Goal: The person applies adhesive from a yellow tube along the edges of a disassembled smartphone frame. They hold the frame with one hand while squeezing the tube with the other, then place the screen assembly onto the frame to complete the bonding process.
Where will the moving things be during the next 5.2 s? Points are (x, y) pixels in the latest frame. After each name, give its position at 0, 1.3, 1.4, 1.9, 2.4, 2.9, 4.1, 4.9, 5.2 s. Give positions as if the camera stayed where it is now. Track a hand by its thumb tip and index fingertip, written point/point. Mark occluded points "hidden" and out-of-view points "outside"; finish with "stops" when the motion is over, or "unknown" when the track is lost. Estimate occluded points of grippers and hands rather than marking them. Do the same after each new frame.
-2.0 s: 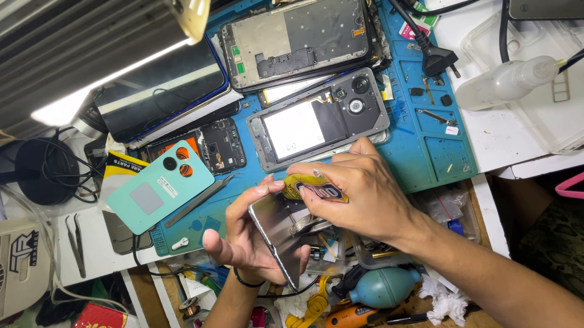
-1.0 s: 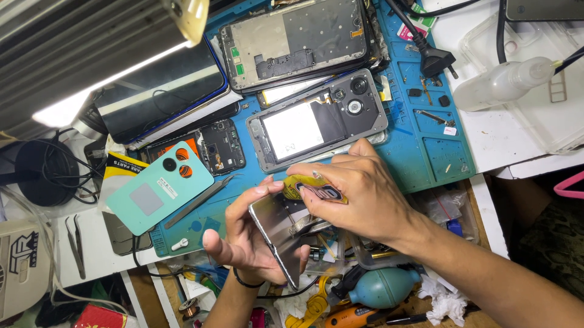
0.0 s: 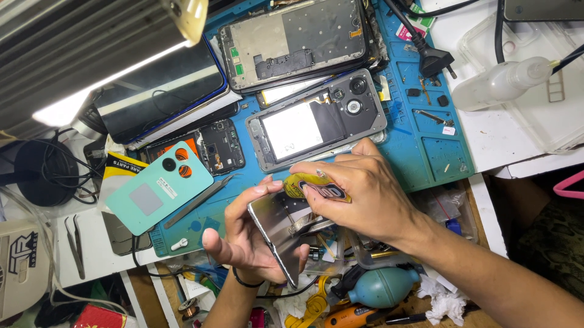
yellow adhesive tube: (316, 188) (323, 185) (323, 185) (326, 184) (328, 183) (331, 183) (337, 181) stops
smartphone frame with attached screen: (286, 228) (288, 224) (288, 224) (290, 223) (290, 222) (291, 221) stops
right hand: (308, 191)/(293, 173) (313, 187)/(299, 170) (313, 187)/(301, 169) (316, 186)/(302, 166) (316, 184)/(304, 166) (319, 186)/(306, 165) (326, 185)/(313, 163) stops

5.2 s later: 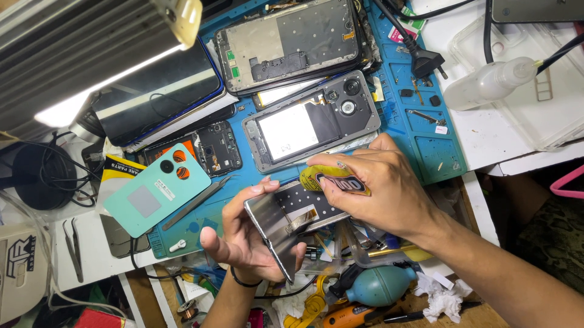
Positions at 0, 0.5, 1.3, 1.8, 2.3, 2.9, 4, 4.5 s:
yellow adhesive tube: (334, 180) (338, 179) (342, 177) (346, 176) (349, 175) (352, 174) (357, 172) (361, 171)
right hand: (322, 183)/(310, 164) (325, 182)/(313, 161) (331, 179)/(319, 160) (335, 180)/(323, 160) (336, 179)/(325, 157) (338, 178)/(329, 156) (344, 177)/(334, 155) (347, 177)/(337, 153)

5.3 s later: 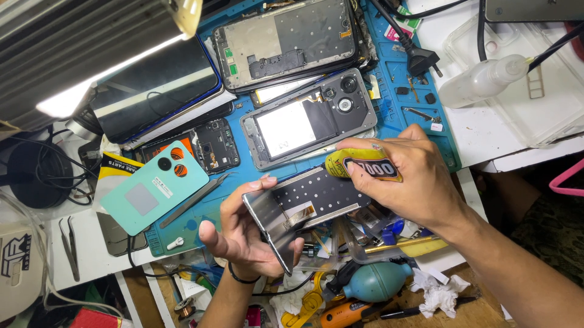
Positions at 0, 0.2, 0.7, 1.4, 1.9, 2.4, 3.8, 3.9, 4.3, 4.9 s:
yellow adhesive tube: (363, 166) (365, 164) (368, 163) (371, 162) (376, 160) (380, 158) (389, 155) (390, 155) (392, 154) (396, 153)
right hand: (350, 169)/(339, 149) (353, 167)/(342, 147) (355, 165)/(344, 146) (359, 164)/(347, 146) (363, 163)/(353, 143) (366, 164)/(357, 142) (374, 160)/(366, 141) (374, 159)/(368, 141) (378, 157)/(370, 141) (383, 158)/(376, 139)

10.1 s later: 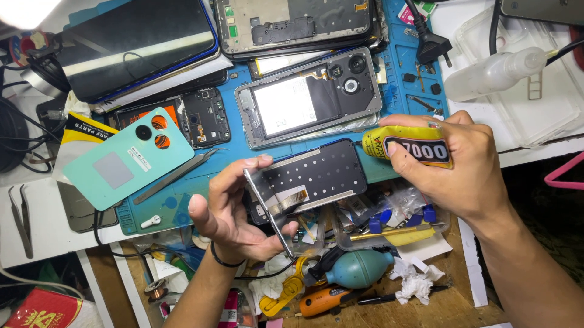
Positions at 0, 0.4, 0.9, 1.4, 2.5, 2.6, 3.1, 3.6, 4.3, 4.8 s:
right hand: (392, 148)/(387, 127) (393, 147)/(387, 128) (395, 152)/(388, 133) (397, 154)/(389, 136) (396, 156)/(387, 140) (397, 157)/(388, 140) (398, 156)/(388, 141) (396, 151)/(388, 132) (392, 148)/(385, 127) (396, 151)/(388, 133)

